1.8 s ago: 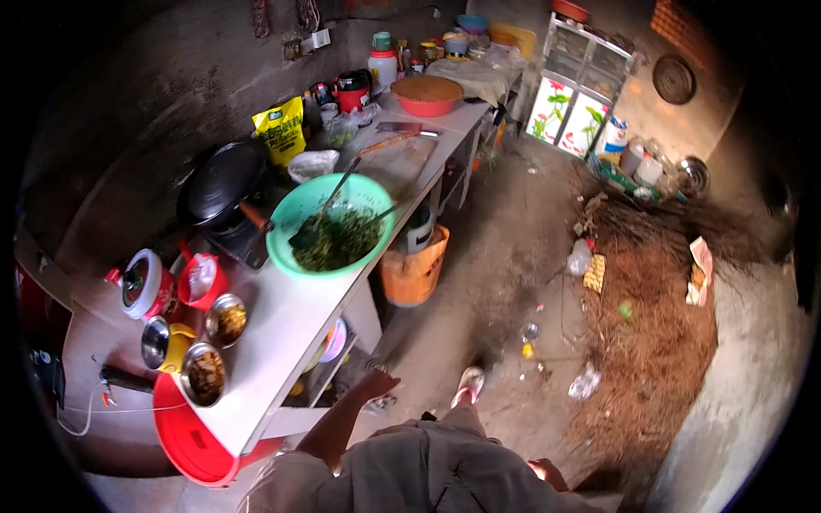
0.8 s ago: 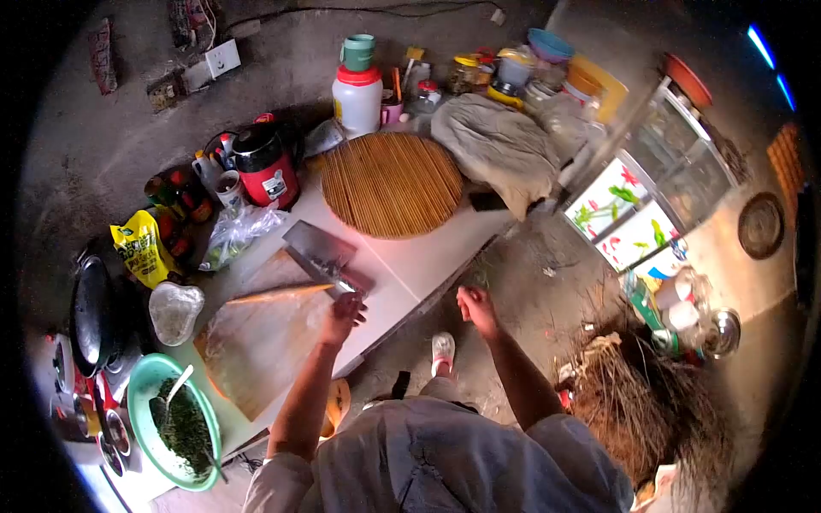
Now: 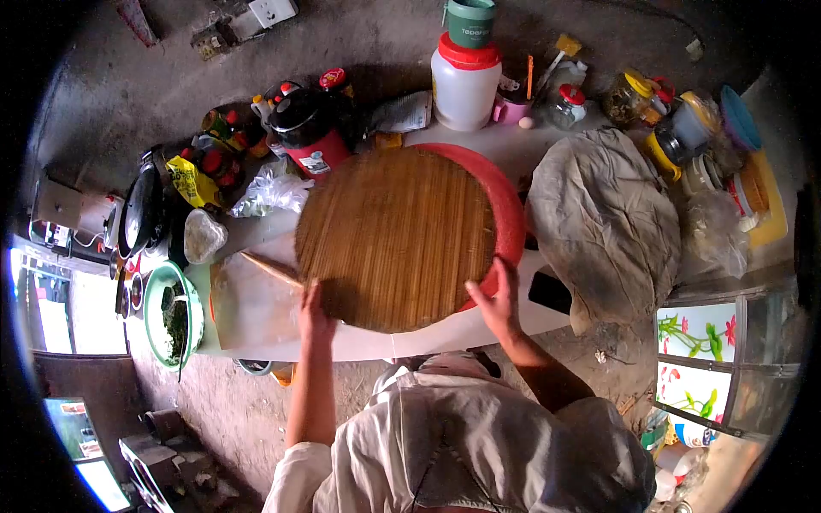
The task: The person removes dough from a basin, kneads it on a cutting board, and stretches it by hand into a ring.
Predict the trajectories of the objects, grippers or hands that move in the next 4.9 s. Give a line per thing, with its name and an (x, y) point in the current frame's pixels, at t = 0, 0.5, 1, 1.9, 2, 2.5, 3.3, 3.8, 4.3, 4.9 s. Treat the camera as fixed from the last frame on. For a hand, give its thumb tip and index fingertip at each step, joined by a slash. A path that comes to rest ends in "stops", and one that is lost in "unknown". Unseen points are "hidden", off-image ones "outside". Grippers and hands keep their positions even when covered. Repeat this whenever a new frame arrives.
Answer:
round bamboo lid: (395, 239) (285, 322) (320, 295) (310, 286) stops
red plastic basin: (494, 205) (494, 205) (494, 205) (453, 248) (458, 249) stops
lump of white dough: hidden (412, 225) (412, 225) (408, 240) (410, 240) (428, 237) (404, 251) (391, 242) (388, 237) (418, 272)
left hand: (315, 283)/(317, 276) (240, 382)/(241, 374) (271, 346)/(261, 343) (357, 221)/(351, 222) (360, 229)/(354, 229) (367, 227)/(362, 228) (361, 222)/(356, 222) (363, 225)/(357, 224) (370, 229)/(365, 230) (365, 222)/(357, 222)
right hand: (470, 285)/(494, 260) (438, 247)/(439, 247) (424, 206)/(424, 206) (406, 237)/(400, 234) (412, 250)/(404, 242) (418, 238)/(413, 231) (412, 226)/(405, 230) (388, 204)/(383, 204) (381, 203)/(379, 201) (440, 253)/(435, 246)

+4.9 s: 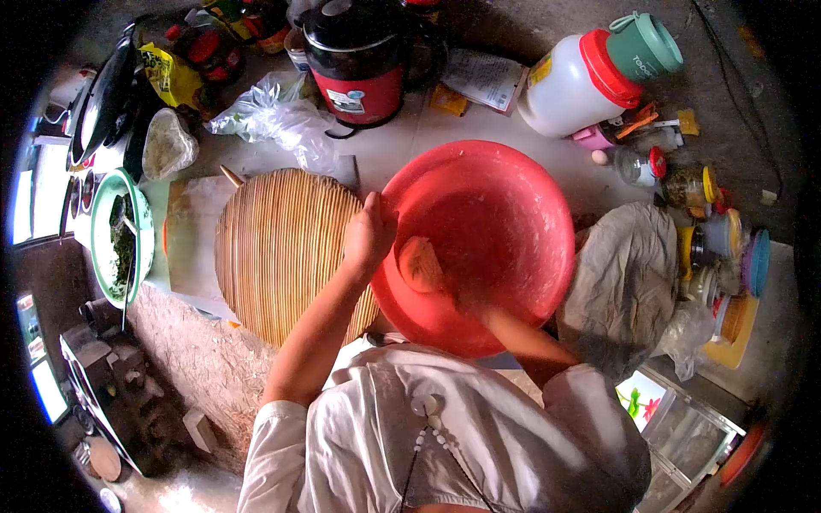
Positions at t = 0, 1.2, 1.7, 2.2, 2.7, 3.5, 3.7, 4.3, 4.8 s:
lump of white dough: (419, 264) (421, 263) (425, 261) (458, 278) (455, 282) (467, 278) (464, 280) (423, 272) (449, 285)
left hand: (392, 214)/(381, 209) (396, 208)/(386, 201) (399, 205)/(388, 198) (405, 211)/(395, 202) (403, 207)/(391, 196) (386, 205)/(374, 196) stops
right hand: (456, 262)/(453, 250) (456, 266)/(452, 250) (432, 249)/(426, 234) (470, 265)/(474, 246) (444, 281)/(440, 263) (480, 283)/(481, 259) (496, 259)/(504, 245) (427, 288)/(418, 274) (450, 293)/(446, 281)

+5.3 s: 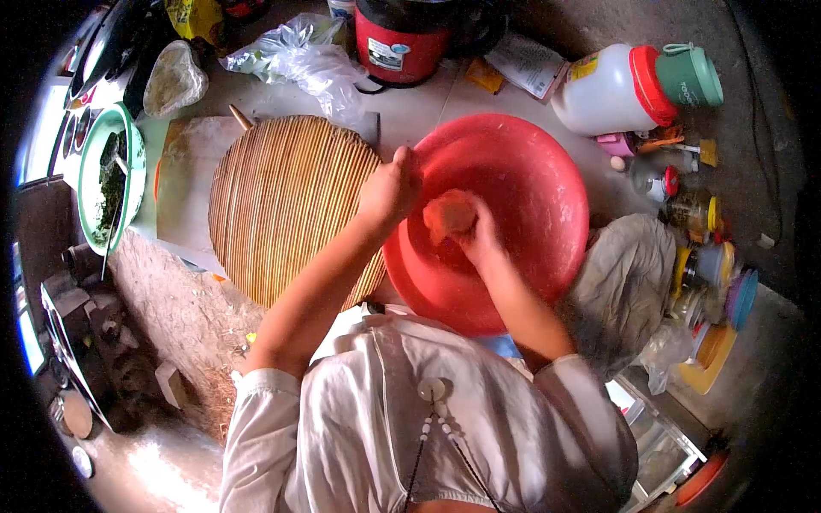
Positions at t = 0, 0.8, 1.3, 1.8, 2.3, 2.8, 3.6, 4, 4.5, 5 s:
red plastic basin: (486, 223) (484, 227) (483, 229) (483, 228) (484, 228) (485, 229) (488, 249) (500, 276) (473, 287) (468, 281)
lump of white dough: (449, 214) (484, 191) (484, 191) (484, 191) (482, 191) (484, 195) (439, 278) (486, 279) (433, 287) (433, 325)
left hand: (419, 174)/(405, 163) (417, 176)/(405, 166) (420, 173)/(408, 163) (420, 173)/(406, 161) (420, 172)/(408, 162) (419, 174)/(406, 162) (422, 189)/(404, 177) (434, 219)/(416, 203) (408, 235)/(395, 216) (402, 230)/(390, 208)
right hand: (467, 199)/(454, 195) (486, 281)/(474, 262) (474, 272)/(460, 261) (445, 271)/(429, 256) (495, 216)/(499, 189) (510, 175)/(512, 178) (445, 253)/(430, 256) (502, 263)/(500, 250) (439, 272)/(430, 254) (458, 299)/(457, 288)

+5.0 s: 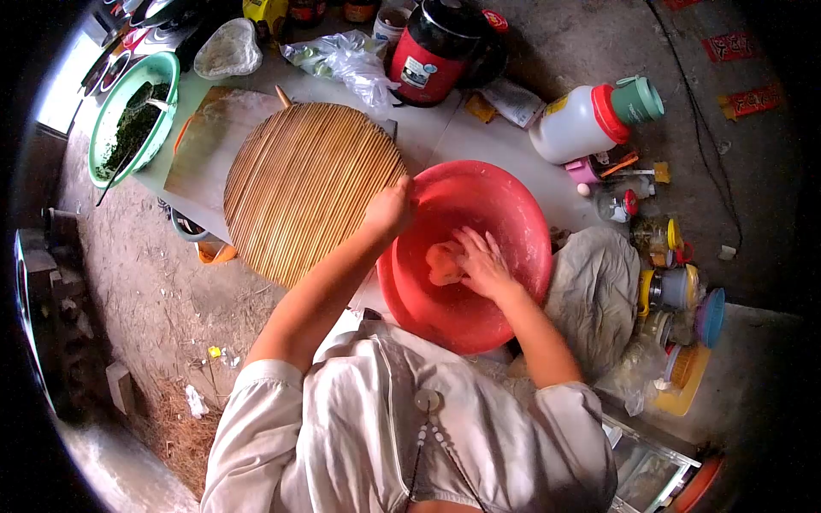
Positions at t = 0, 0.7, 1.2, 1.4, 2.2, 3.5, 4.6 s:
round bamboo lid: (316, 194) (316, 194) (316, 194) (307, 195) (321, 203) (478, 236) (478, 236)
red plastic basin: (464, 255) (467, 251) (468, 238) (404, 202) stops
lump of white dough: (445, 263) (449, 230) (512, 242) (477, 248) (161, 181) (227, 159) (230, 164)
left hand: (413, 202)/(405, 184) (415, 197)/(405, 187) (405, 191)/(395, 182) (394, 186)/(380, 170) (146, 173)/(168, 165) (240, 170)/(228, 136) (215, 168)/(217, 155)
right hand: (458, 263)/(459, 250) (449, 248)/(460, 216) (530, 241)/(508, 226) (512, 236)/(474, 214) (365, 138)/(391, 131) (480, 335)/(458, 341) (265, 228)/(269, 224)

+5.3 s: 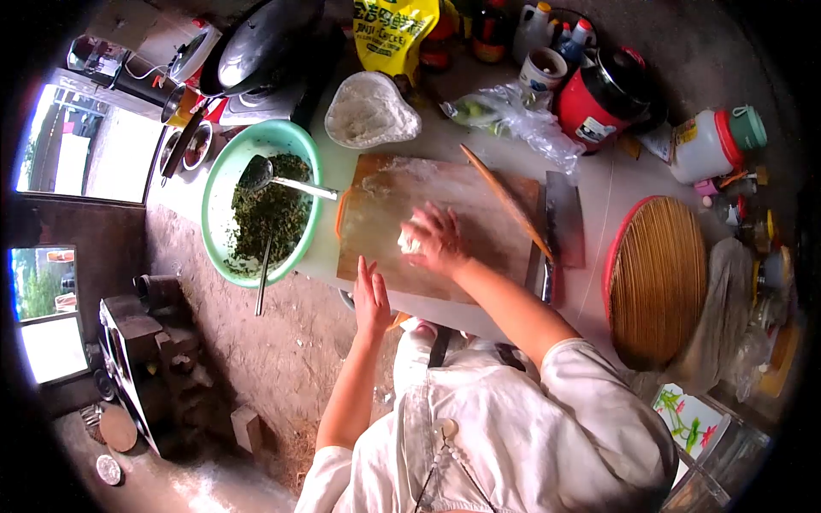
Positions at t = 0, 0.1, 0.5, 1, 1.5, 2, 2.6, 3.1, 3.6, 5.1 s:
lump of white dough: (416, 237) (414, 209) (385, 250) (386, 222) (390, 248) (378, 189) (422, 248) (448, 208) (471, 249) (471, 249)
left hand: (379, 276)/(362, 258) (374, 263)/(354, 243) (358, 251)/(342, 227) (357, 248)/(340, 224) (362, 248)/(342, 226) (361, 248)/(341, 227) (361, 248)/(341, 227) (366, 247)/(346, 226) (369, 247)/(351, 226) (373, 246)/(350, 224)
right hand: (408, 252)/(410, 217) (406, 199)/(420, 169) (375, 266)/(370, 238) (372, 234)/(378, 188) (380, 243)/(393, 221) (378, 222)/(371, 197) (414, 261)/(406, 240) (442, 226)/(444, 190) (488, 245)/(507, 216) (375, 112)/(381, 116)

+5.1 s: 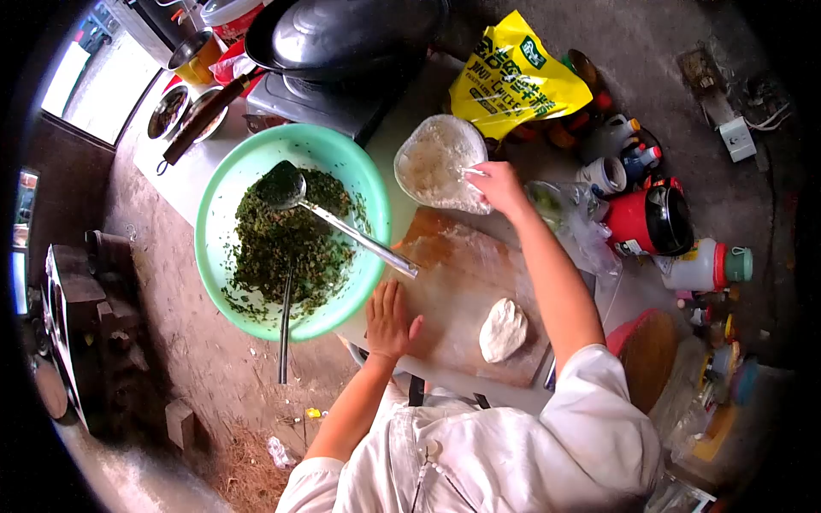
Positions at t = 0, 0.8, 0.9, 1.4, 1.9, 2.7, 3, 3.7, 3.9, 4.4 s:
lump of white dough: (503, 330) (497, 330) (494, 329) (501, 345) (507, 352) (506, 358) (510, 324) (500, 301) (501, 321) (481, 308)
tapered wooden rolling pin: (545, 290) (545, 290) (545, 290) (545, 290) (545, 290) (545, 290) (545, 290) (561, 285) (573, 286) (575, 255)
left hand: (419, 315)/(398, 285) (421, 316)/(402, 288) (422, 316)/(402, 289) (424, 316)/(405, 287) (489, 313)/(498, 285) (472, 338)/(496, 328) (434, 333)/(448, 312) (432, 333)/(437, 310) stops
right hand: (467, 174)/(467, 177) (492, 330)/(517, 310) (491, 323)/(512, 302) (509, 350)/(523, 324) (515, 363)/(533, 344) (517, 367)/(532, 348) (517, 324)/(529, 298) (500, 298)/(512, 278) (503, 325)/(518, 305) (479, 298)/(492, 290)

